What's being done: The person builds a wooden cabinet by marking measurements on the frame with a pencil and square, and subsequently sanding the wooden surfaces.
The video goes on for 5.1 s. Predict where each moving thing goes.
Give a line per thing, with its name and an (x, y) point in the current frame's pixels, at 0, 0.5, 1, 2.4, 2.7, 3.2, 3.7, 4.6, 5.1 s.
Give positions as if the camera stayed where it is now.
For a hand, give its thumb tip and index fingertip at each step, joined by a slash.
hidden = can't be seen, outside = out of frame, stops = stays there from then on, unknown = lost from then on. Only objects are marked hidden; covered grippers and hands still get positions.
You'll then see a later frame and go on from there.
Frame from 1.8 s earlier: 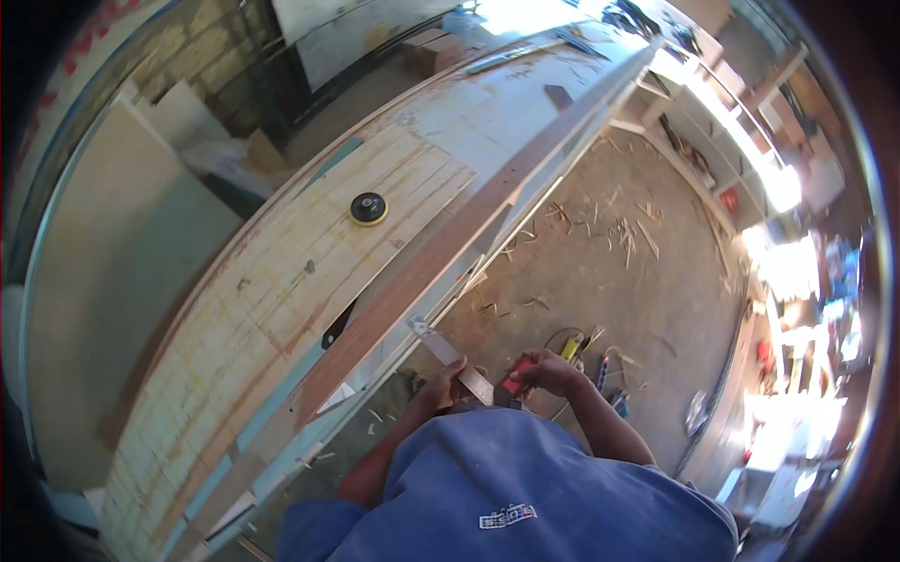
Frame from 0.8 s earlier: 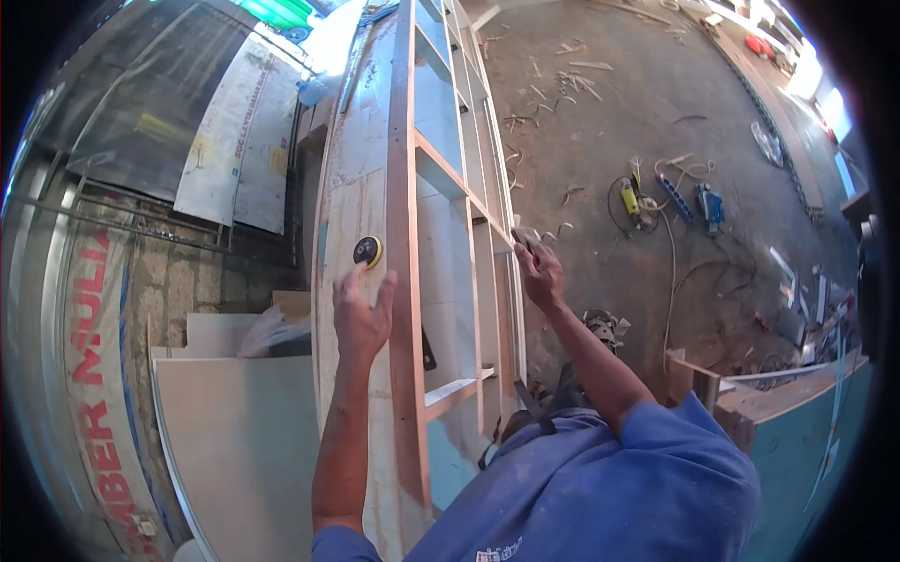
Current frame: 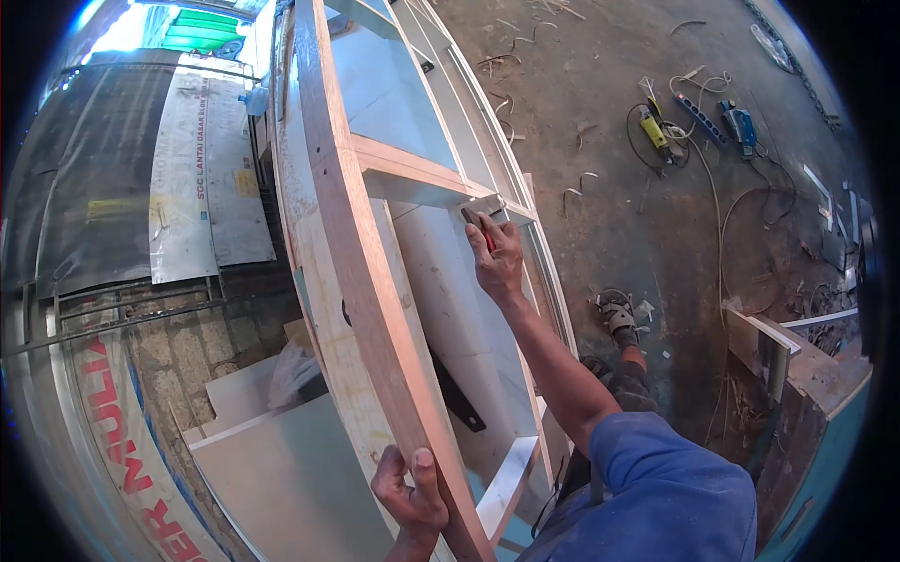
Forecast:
metal try square with red and black handle: (481, 212) (479, 210) (475, 202) (421, 183) (410, 175) (400, 162) (615, 170) hidden outside
left hand: (420, 454)/(425, 459) (413, 461)/(422, 450) (406, 459)/(422, 451) (416, 454)/(424, 454) (417, 453)/(424, 457) (420, 448)/(423, 459) (426, 439)/(426, 450) outside outside
right hand: (470, 229)/(481, 214) (469, 233)/(479, 217) (458, 225)/(470, 208) (401, 234)/(420, 205) (388, 221)/(408, 189) (380, 204)/(400, 172) (609, 168)/(604, 169) unknown

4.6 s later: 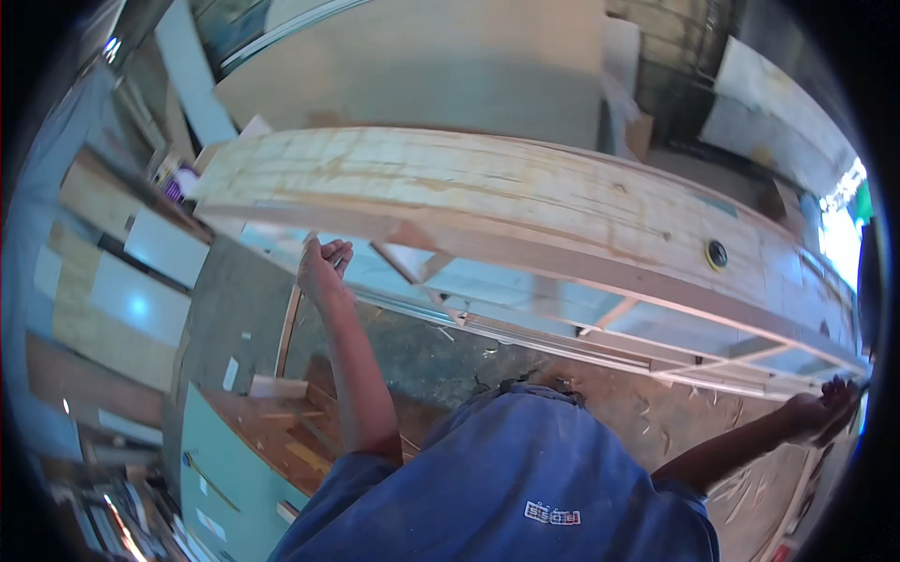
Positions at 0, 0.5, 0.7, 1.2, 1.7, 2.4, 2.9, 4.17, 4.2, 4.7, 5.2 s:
metal try square with red and black handle: (844, 400) (342, 288) (322, 335) (301, 319) (264, 260) (251, 231) (253, 230) (259, 237) (259, 238) (262, 241) (268, 245)
left hand: (307, 233)/(322, 243) (271, 279)/(310, 267) (282, 296)/(302, 296) (245, 297)/(255, 291) (218, 225)/(232, 240) (206, 192)/(213, 206) (206, 194)/(213, 204) (218, 204)/(220, 218) (217, 204)/(219, 218) (221, 207)/(222, 221) (225, 212)/(226, 224)
right hand: (845, 392)/(850, 382) (405, 369)/(368, 346) (392, 377)/(351, 363) (347, 346)/(352, 336) (295, 275)/(294, 266) (285, 250)/(288, 242) (288, 248)/(284, 239) (298, 250)/(296, 245) (297, 251)/(295, 246) (300, 258)/(297, 248) (298, 258)/(302, 253)

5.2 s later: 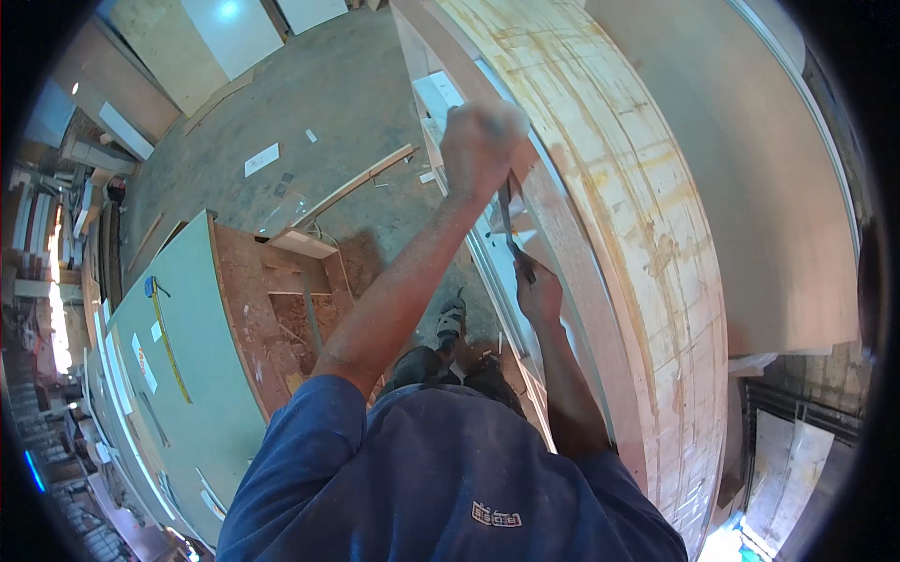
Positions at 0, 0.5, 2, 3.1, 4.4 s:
metal try square with red and black handle: (508, 225) (501, 214) (494, 207) (499, 248) (509, 255)
left hand: (510, 113)/(487, 129) (501, 110)/(475, 118) (485, 109)/(483, 143) (458, 159)/(470, 178) (476, 198)/(486, 220)

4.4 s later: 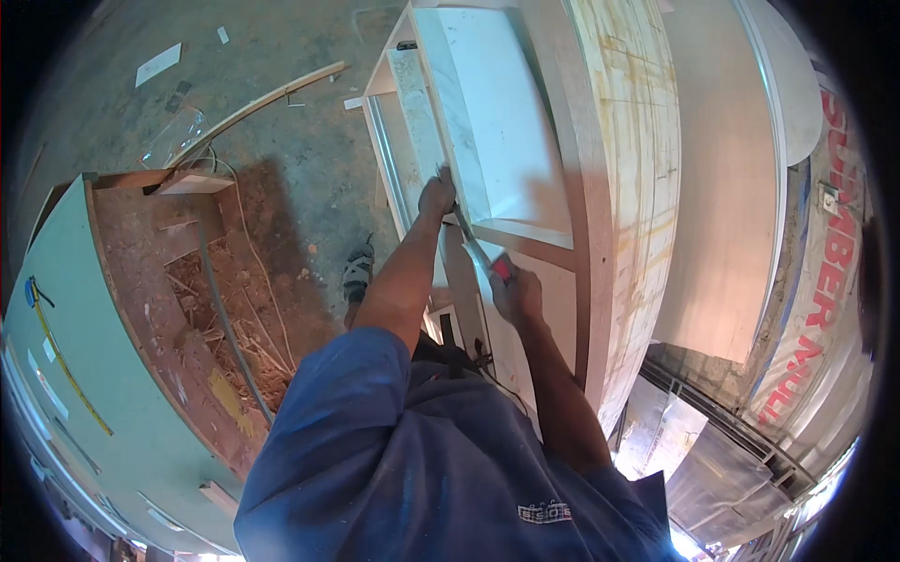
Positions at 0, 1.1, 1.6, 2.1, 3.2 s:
metal try square with red and black handle: (478, 250) (495, 286) (498, 312) (497, 334) (501, 359)
left hand: (446, 167)/(446, 188) (465, 200)/(466, 220) (470, 225)/(470, 247) (476, 256)/(473, 273) (483, 288)/(477, 301)
right hand: (496, 281)/(500, 272) (508, 315)/(511, 310) (512, 341)/(513, 334) (515, 365)/(516, 358) (513, 390)/(514, 383)

